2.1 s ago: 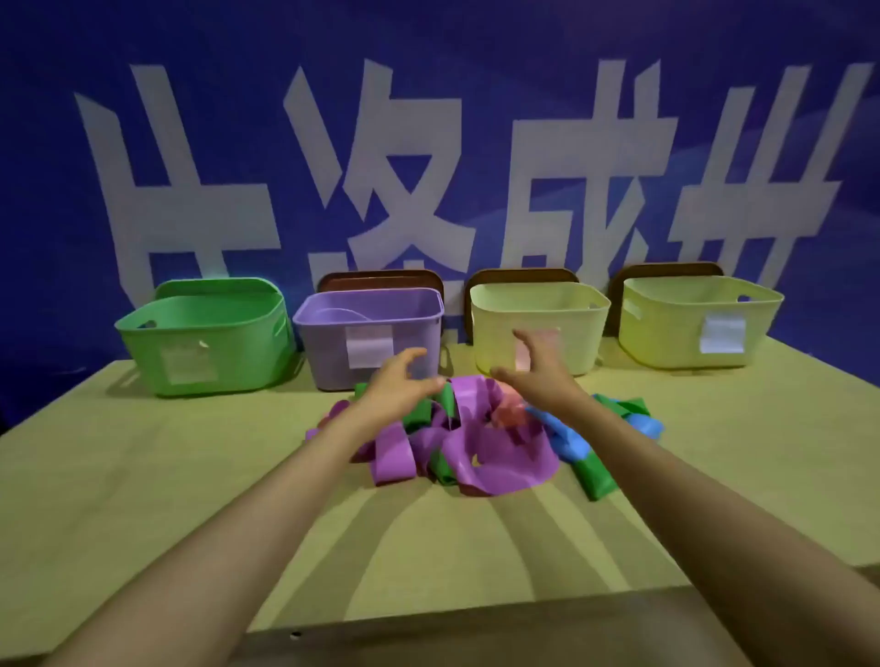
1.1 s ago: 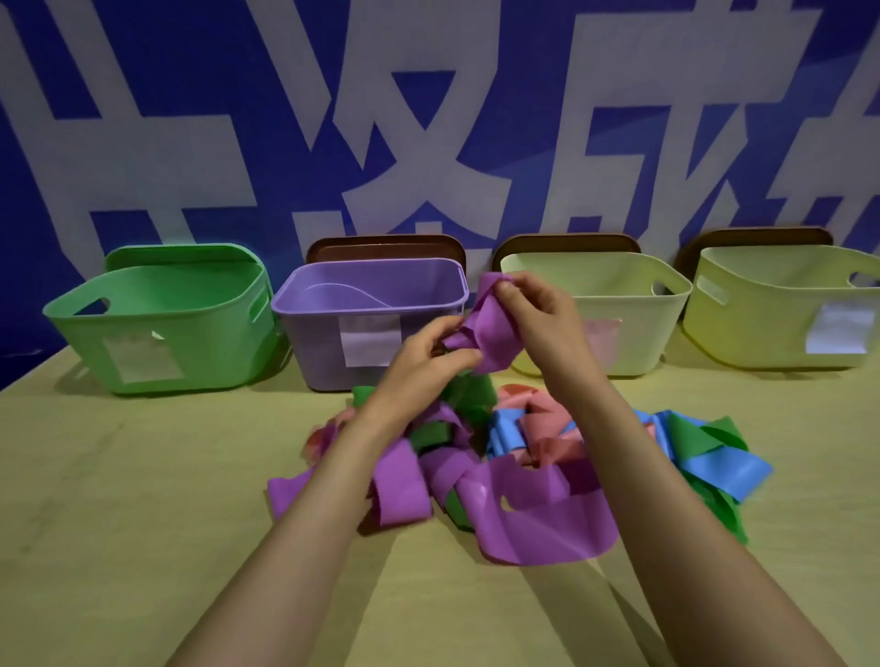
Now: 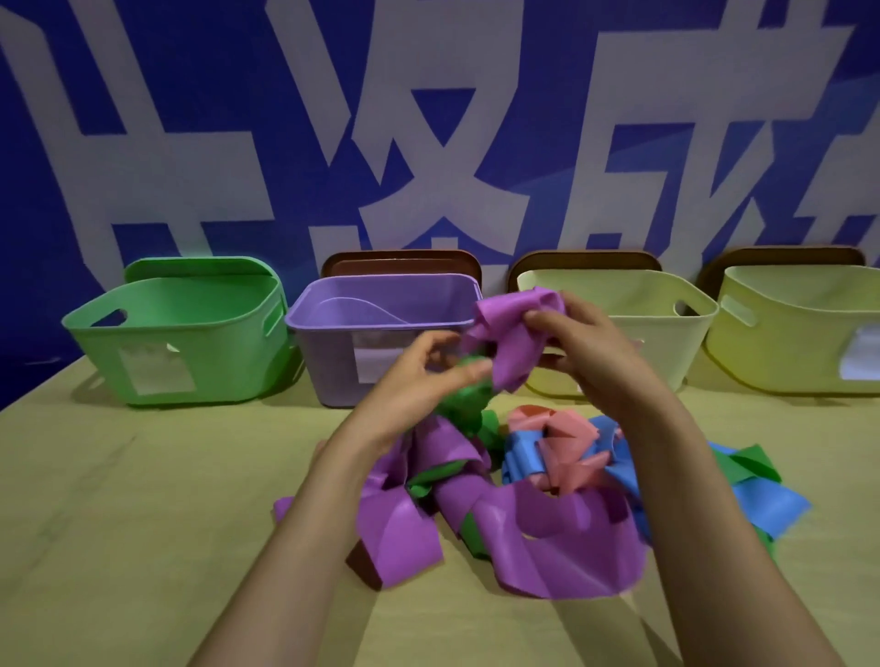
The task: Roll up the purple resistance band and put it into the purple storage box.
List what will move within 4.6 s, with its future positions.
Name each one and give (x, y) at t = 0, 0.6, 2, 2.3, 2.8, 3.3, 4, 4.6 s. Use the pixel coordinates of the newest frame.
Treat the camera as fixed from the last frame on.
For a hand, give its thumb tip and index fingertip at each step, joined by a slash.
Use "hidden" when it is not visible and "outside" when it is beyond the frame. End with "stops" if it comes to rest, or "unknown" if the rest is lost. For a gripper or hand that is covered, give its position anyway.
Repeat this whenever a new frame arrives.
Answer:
purple resistance band: (514, 330) (528, 230) (497, 348) (466, 370) (486, 279) (522, 201) (571, 305) (524, 346)
green resistance band: (465, 403) (437, 347) (440, 426) (433, 394) (431, 432) (441, 491) stops
left hand: (481, 365)/(473, 347) (453, 279)/(466, 255) (447, 331)/(455, 325) (404, 293)/(412, 286) (515, 183)/(525, 178) (409, 249)/(416, 235) (535, 254)/(526, 227) (505, 210)/(504, 163)
right hand: (525, 317)/(515, 308) (549, 206)/(545, 193) (543, 307)/(530, 310) (505, 360)/(508, 381) (495, 288)/(497, 211) (593, 96)/(599, 55) (568, 119)/(537, 152) (556, 206)/(530, 177)

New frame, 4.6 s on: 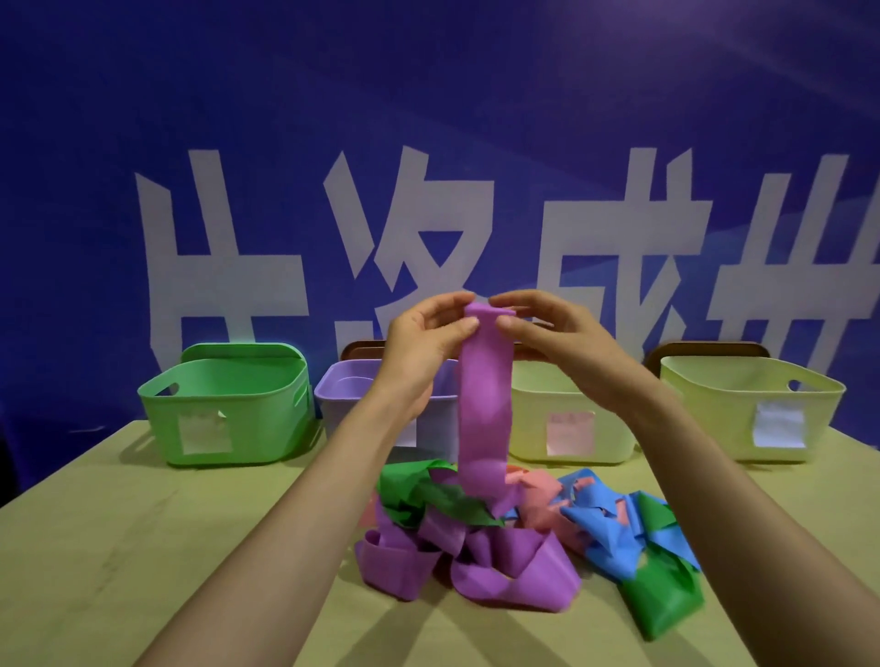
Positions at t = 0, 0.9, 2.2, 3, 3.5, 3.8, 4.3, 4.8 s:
purple resistance band: (485, 399) (515, 374) (501, 612) (495, 599) stops
left hand: (475, 320)/(474, 294) (510, 436)/(519, 432) (475, 451)/(480, 468) (478, 491)/(481, 483) (478, 472)/(483, 470) (475, 478)/(478, 471) (478, 479)/(484, 473) (480, 480)/(489, 473)
right hand: (499, 322)/(488, 304) (539, 240)/(535, 240) (492, 466)/(490, 461) (493, 486)/(484, 477) (496, 476)/(484, 467) (491, 485)/(484, 472) (496, 481)/(494, 473) (497, 480)/(492, 468)

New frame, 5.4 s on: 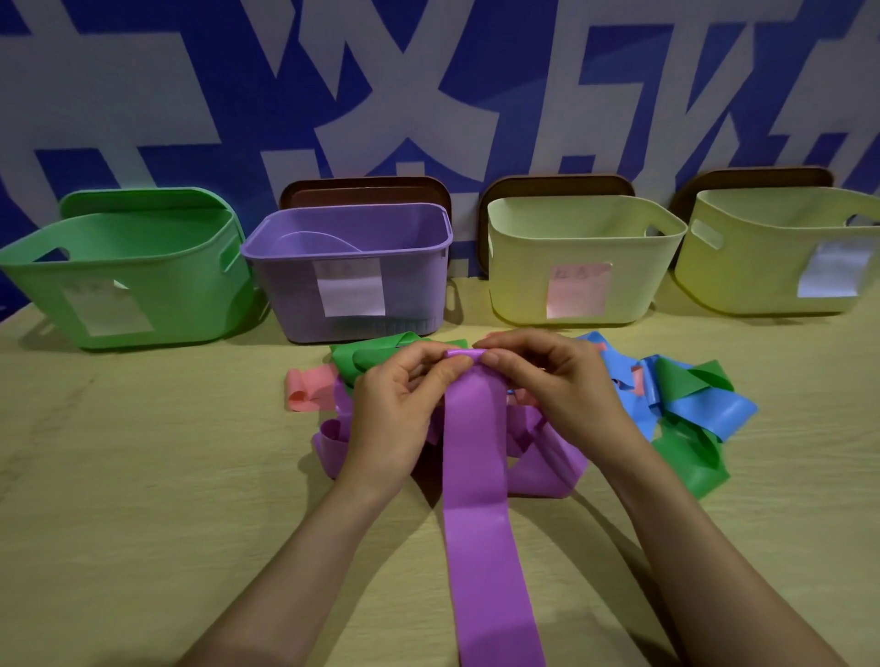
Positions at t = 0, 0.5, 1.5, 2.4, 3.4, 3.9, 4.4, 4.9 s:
purple resistance band: (478, 495) (487, 493) (494, 481) (493, 462) (484, 434) (480, 428) (484, 416) (484, 403)
left hand: (463, 359)/(470, 348) (472, 370)/(477, 351) (468, 354)/(463, 345) (469, 357)/(455, 325) (474, 370)/(471, 344) (472, 368)/(466, 339) (464, 349)/(454, 331) (472, 376)/(463, 354)
right hand: (483, 355)/(476, 343) (485, 365)/(483, 340) (485, 366)/(482, 346) (495, 361)/(495, 341) (496, 357)/(494, 330) (497, 355)/(485, 323) (489, 369)/(490, 342) (492, 358)/(481, 337)

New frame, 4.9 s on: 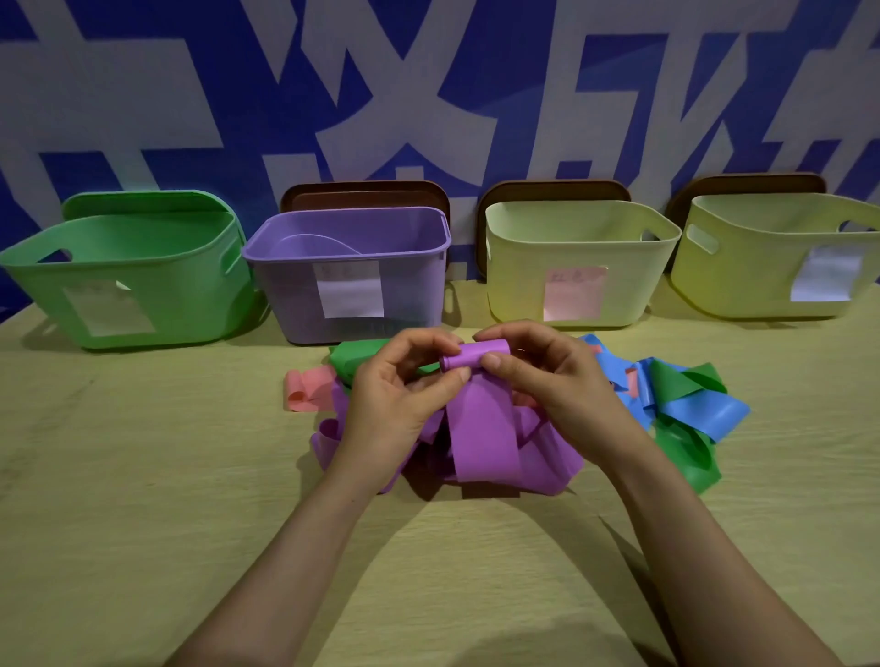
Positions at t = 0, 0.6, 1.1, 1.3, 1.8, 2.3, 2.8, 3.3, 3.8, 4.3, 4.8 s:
purple resistance band: (480, 403) (477, 384) (480, 376) (476, 373) (479, 368) (475, 359) (469, 360) (467, 342) (479, 347) (464, 346) (464, 347)
left hand: (468, 376)/(459, 354) (461, 359)/(456, 340) (464, 377)/(459, 349) (464, 358)/(454, 333) (462, 372)/(457, 342) (462, 358)/(459, 338) (465, 371)/(456, 340) (469, 365)/(443, 321) (465, 364)/(471, 324) (467, 372)/(471, 332) (466, 364)/(462, 326)
right hand: (487, 358)/(478, 338) (488, 370)/(485, 331) (484, 368)/(482, 340) (485, 374)/(492, 347) (489, 355)/(491, 297) (485, 373)/(485, 339) (483, 348)/(475, 324) (474, 364)/(468, 330) (475, 369)/(486, 319) (475, 360)/(483, 334) (476, 359)/(476, 333)

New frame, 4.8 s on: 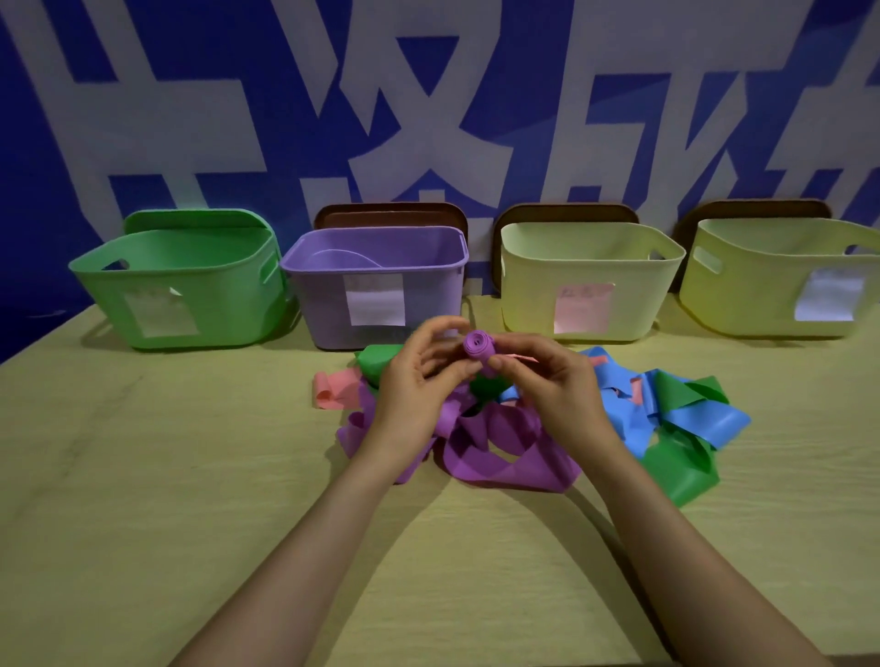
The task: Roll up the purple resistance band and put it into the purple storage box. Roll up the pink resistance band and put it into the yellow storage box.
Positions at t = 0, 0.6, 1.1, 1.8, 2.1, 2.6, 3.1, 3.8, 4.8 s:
purple resistance band: (478, 347) (369, 204) (345, 188) (339, 289) (339, 295) (336, 290) (336, 290) hidden hidden
purple resistance band: (509, 454) (509, 454) (509, 454) (509, 454) (509, 454) (509, 454) (509, 454) (534, 451) (512, 458)
pink resistance band: (530, 378) (530, 378) (530, 378) (530, 378) (530, 378) (530, 378) (530, 378) (532, 368) (549, 263)
blue resistance band: (622, 400) (622, 400) (622, 400) (622, 400) (622, 400) (622, 400) (622, 400) (622, 400) (587, 349)
left hand: (480, 365)/(477, 330) (363, 223)/(364, 200) (321, 199)/(330, 202) (336, 262)/(347, 269) (337, 263)/(349, 281) (345, 192)/(349, 219) (492, 210)/(504, 199) (525, 431)/(509, 416) (552, 282)/(539, 282)
right hand: (489, 361)/(489, 337) (384, 229)/(378, 207) (347, 205)/(357, 203) (332, 297)/(347, 310) (331, 298)/(339, 305) (381, 218)/(379, 219) (530, 172)/(525, 172) (553, 385)/(546, 392) (559, 195)/(538, 207)

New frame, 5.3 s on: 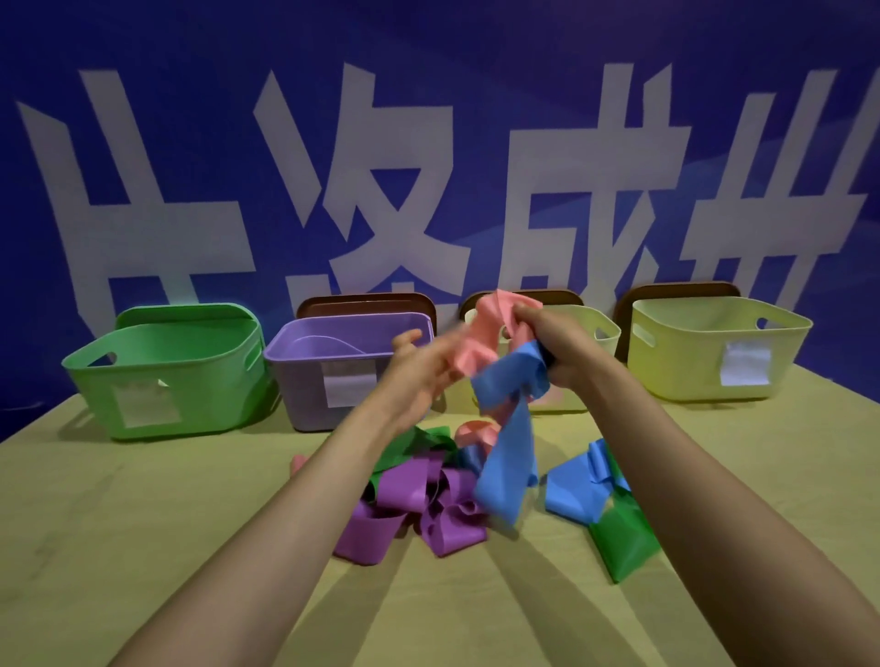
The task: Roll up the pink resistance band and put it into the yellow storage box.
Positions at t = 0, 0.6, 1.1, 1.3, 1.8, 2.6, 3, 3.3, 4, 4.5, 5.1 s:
pink resistance band: (488, 334) (492, 350) (479, 408) (459, 386) (447, 380) (453, 392) (474, 356) (453, 346) (440, 361) (413, 427) (453, 355)
blue resistance band: (509, 426) (497, 432) (484, 407) (490, 410) (461, 445) (473, 433) (478, 431) (479, 446) (479, 446) (475, 427) (552, 477)
left hand: (472, 326)/(448, 323) (481, 380)/(473, 373) (411, 345)/(421, 346) (413, 376)/(427, 369) (420, 354)/(440, 354) (397, 332)/(410, 328) (429, 354)/(426, 353) (450, 363)/(437, 352) (429, 334)/(418, 296) (421, 401)/(416, 373) (425, 264)/(433, 255)
right hand: (512, 308)/(504, 321) (493, 307)/(490, 314) (477, 360)/(471, 354) (483, 356)/(471, 359) (482, 346)/(481, 343) (466, 345)/(469, 340) (497, 268)/(485, 269) (468, 243)/(468, 246) (461, 365)/(481, 344) (467, 393)/(468, 392) (515, 405)/(494, 377)

